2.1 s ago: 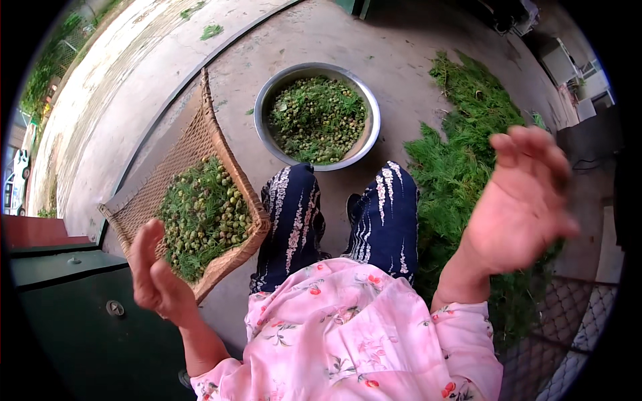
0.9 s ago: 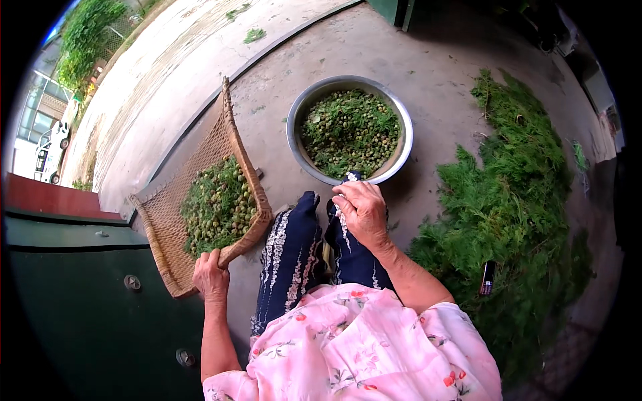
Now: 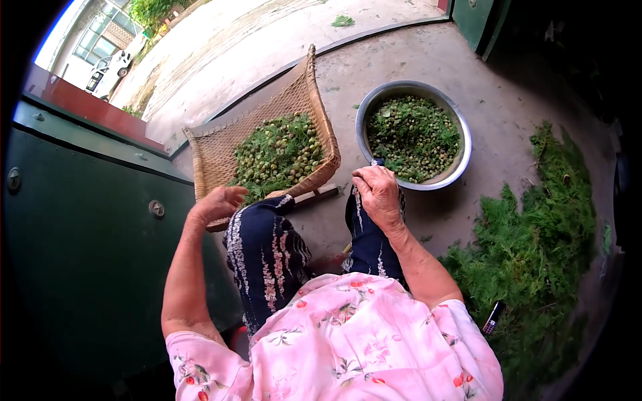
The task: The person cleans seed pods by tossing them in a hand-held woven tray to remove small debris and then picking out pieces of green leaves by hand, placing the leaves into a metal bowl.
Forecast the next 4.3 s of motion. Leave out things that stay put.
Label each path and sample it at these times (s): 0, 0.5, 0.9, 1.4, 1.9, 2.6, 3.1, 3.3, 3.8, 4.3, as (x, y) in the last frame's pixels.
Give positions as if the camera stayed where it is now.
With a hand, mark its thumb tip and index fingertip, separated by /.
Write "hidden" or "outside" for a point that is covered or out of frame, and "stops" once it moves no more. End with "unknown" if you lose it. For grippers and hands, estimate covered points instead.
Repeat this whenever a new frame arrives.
low stool with red patterned seat: (324, 267) (324, 267) (321, 285) hidden hidden hidden hidden hidden hidden (337, 275)
left hand: (243, 215)/(248, 192) (234, 168)/(232, 162) (189, 219)/(194, 218) (196, 189)/(211, 186) (198, 177)/(211, 173) (224, 331)/(229, 328) (356, 360)/(359, 359) (358, 362)/(358, 362) (329, 367)/(314, 363) (273, 323)/(267, 315)
right hand: (355, 180)/(357, 175) (333, 252)/(334, 250) (314, 278)/(329, 272) (315, 284)/(312, 269) (335, 289)/(335, 285) (327, 278)/(330, 271) (326, 273)/(331, 267) (328, 271)/(332, 264) (330, 265)/(331, 257) (446, 250)/(450, 240)

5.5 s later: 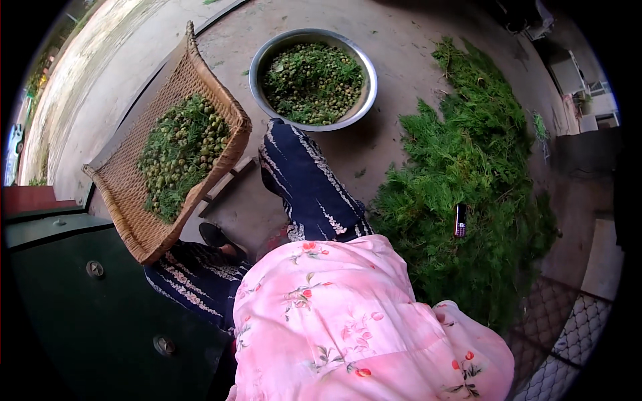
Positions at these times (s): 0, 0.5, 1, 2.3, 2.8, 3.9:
low stool with red patterned seat: (276, 244) (288, 238) hidden hidden (277, 235) (277, 235)
left hand: (225, 266)/(219, 259) (220, 283)/(216, 278) (252, 317)/(249, 314) (193, 338)/(193, 334) (118, 345)/(110, 341) (153, 296)/(142, 295)
right hand: (401, 263)/(403, 260) (396, 238)/(399, 235) (386, 200)/(388, 197) (348, 148)/(341, 148) (298, 161)/(293, 159) (293, 138)/(289, 135)

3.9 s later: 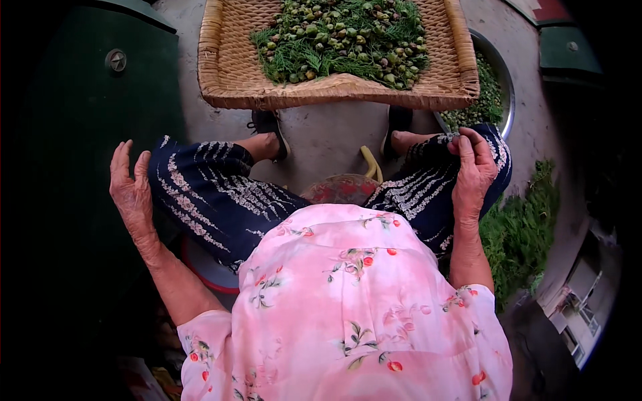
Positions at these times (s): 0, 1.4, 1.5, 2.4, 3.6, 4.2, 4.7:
woven winnowing tray: (338, 30) (338, 30) (338, 30) (340, 14) (334, 48) (330, 36) outside
left hand: (143, 153)/(129, 143) (177, 115)/(170, 109) (180, 108)/(172, 101) (216, 50)/(218, 42) (209, 116)/(206, 90) (194, 129)/(190, 104) (169, 125)/(153, 97)
right hand: (464, 138)/(461, 130) (515, 140)/(518, 131) (515, 134)/(518, 124) (453, 41)/(442, 42) (457, 123)/(462, 83) (467, 110)/(493, 71) (495, 111)/(536, 85)

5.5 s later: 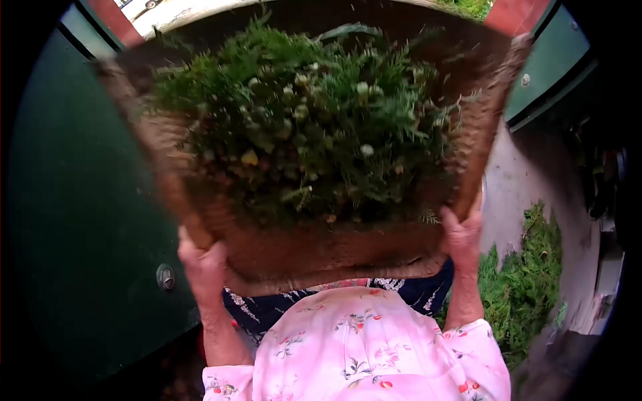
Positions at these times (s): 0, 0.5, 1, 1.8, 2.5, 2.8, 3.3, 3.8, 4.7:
woven winnowing tray: (321, 150) (320, 172) (328, 200) (328, 210) (328, 205) (321, 134) (328, 198) (321, 156) (314, 157)
left hand: (222, 237)/(211, 218) (240, 244)/(229, 227) (253, 237)/(250, 227) (252, 255)/(249, 241) (253, 248)/(250, 236) (224, 224)/(213, 205) (254, 234)/(251, 221) (241, 164)/(244, 165) (242, 190)/(255, 195)
right hand: (440, 207)/(468, 170) (426, 210)/(447, 174) (413, 217)/(421, 185) (415, 230)/(425, 197) (412, 227)/(421, 195) (440, 195)/(468, 163) (410, 212)/(415, 181) (401, 148)/(396, 137) (388, 182)/(373, 176)

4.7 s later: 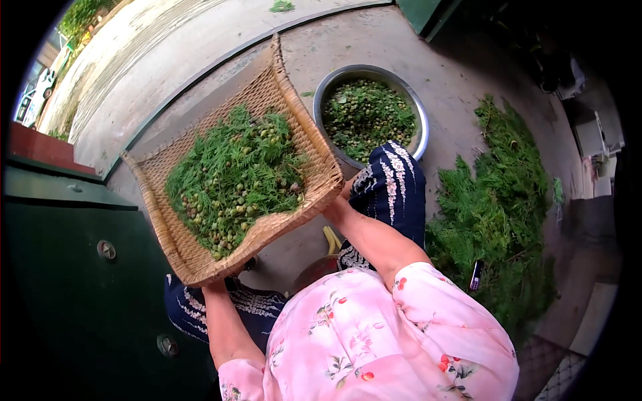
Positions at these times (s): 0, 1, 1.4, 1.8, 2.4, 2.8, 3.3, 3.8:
woven winnowing tray: (233, 170) (235, 164) (223, 167) (215, 167) (231, 178) stops
bunch of green leaf sprigs: hidden hidden hidden hidden (233, 130) (193, 170) (240, 127) (235, 119)
left hand: (189, 237)/(203, 233) (163, 242)/(170, 229) (179, 246)/(171, 223) (170, 234)/(166, 228) (159, 169)/(155, 164) stops
right hand: (313, 161)/(297, 161) (343, 139)/(318, 140) (334, 161)/(329, 146) (320, 130)/(315, 112) (232, 136)/(239, 124) (196, 168)/(196, 160) (236, 123)/(240, 112) (241, 112)/(233, 108)

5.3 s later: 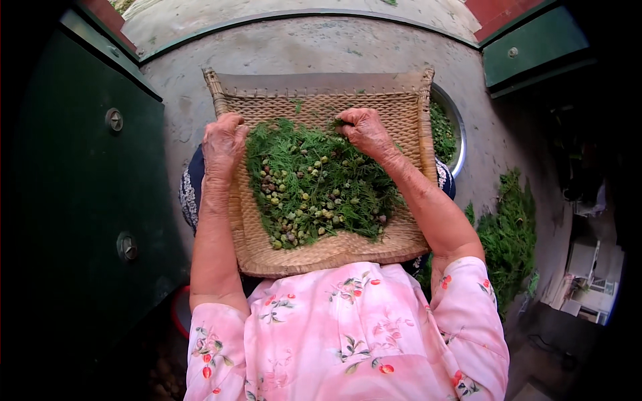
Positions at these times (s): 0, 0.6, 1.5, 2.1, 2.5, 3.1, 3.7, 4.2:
bunch of green leaf sprigs: (339, 126) (298, 121) (337, 116) (318, 117) (277, 148) (385, 104) hidden hidden
right hand: (336, 129)/(337, 123) (302, 126)/(303, 119) (326, 116)/(327, 109) (316, 127)/(317, 116) (292, 156)/(283, 149) (390, 104)/(384, 90) (381, 194)/(368, 161) (337, 195)/(334, 160)

